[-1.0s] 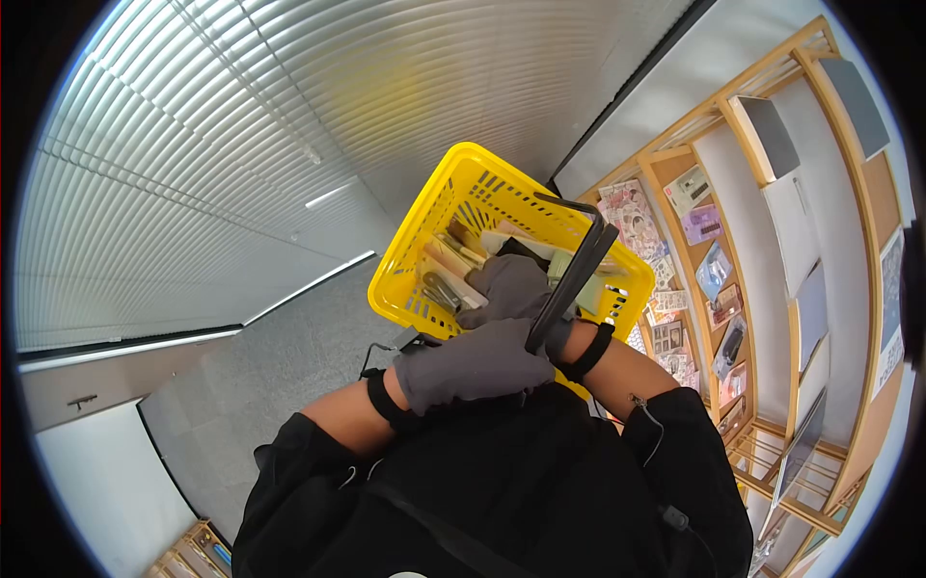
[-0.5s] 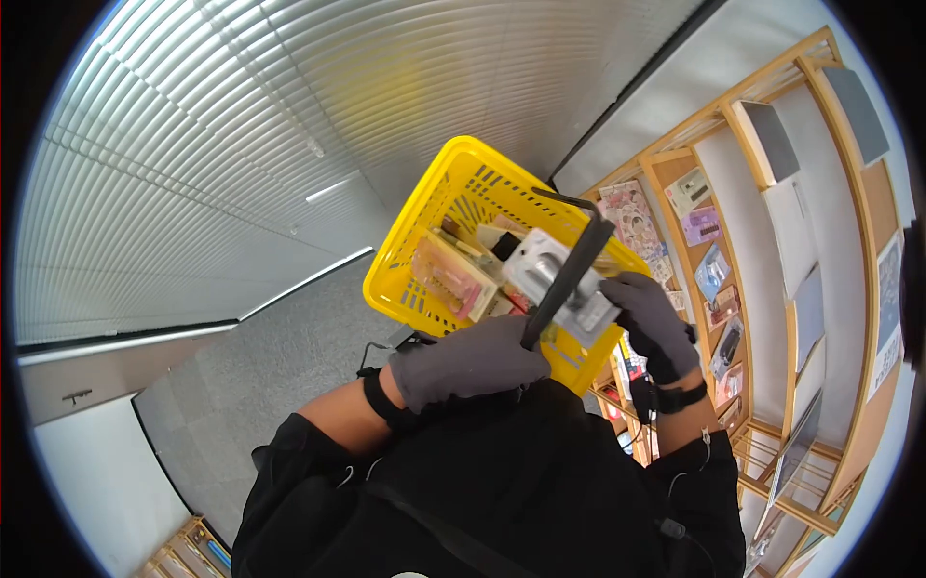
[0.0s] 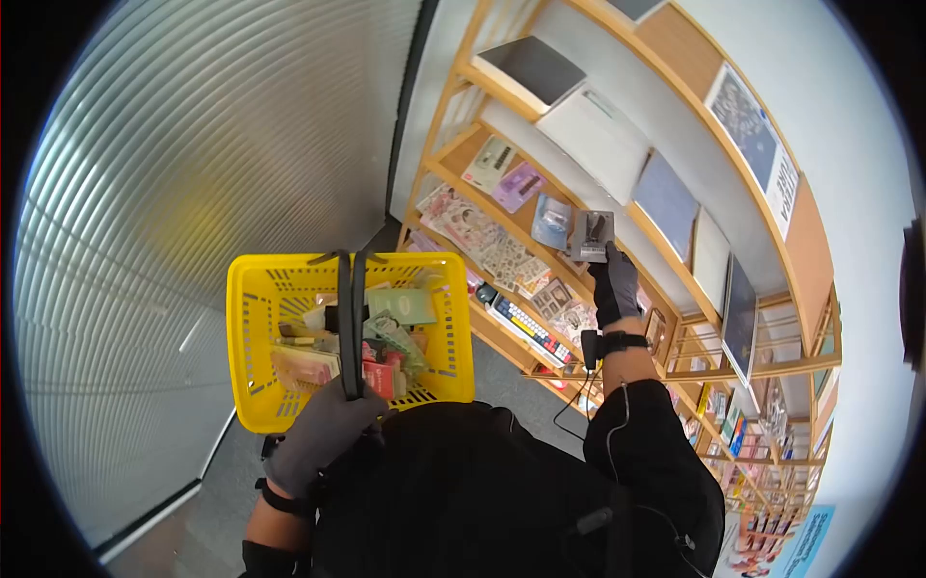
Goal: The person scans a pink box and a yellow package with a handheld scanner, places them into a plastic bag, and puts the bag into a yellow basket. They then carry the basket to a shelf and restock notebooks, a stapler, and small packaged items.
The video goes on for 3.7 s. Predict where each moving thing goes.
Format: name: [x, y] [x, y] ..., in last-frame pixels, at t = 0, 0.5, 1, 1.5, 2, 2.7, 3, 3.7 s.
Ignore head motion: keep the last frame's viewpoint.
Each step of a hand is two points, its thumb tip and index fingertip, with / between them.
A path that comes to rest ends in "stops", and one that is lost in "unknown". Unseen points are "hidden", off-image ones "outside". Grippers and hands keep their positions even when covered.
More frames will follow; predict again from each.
yellow shopping basket: [350, 341] [360, 341] [359, 341] [318, 341] [309, 343] [309, 345] [356, 336] [398, 331]
gray stapler in blister pack: [592, 236] [571, 218] [545, 211] stops
pink stationery package: [305, 368] [312, 373] [312, 373] [283, 371] [303, 360] [312, 319] [425, 300] [631, 289]
left hand: [381, 405]/[375, 409] [384, 403]/[379, 410] [383, 400]/[379, 406] [394, 415]/[387, 419] [388, 418]/[383, 419] [387, 413]/[383, 409] [390, 407]/[384, 407] [400, 398]/[391, 398]
right hand: [592, 250]/[597, 250] [571, 224]/[568, 243] [559, 222]/[569, 231] [333, 371]/[333, 349] [324, 339]/[326, 323] [333, 314]/[338, 298] [473, 301]/[463, 294] [644, 309]/[646, 302]

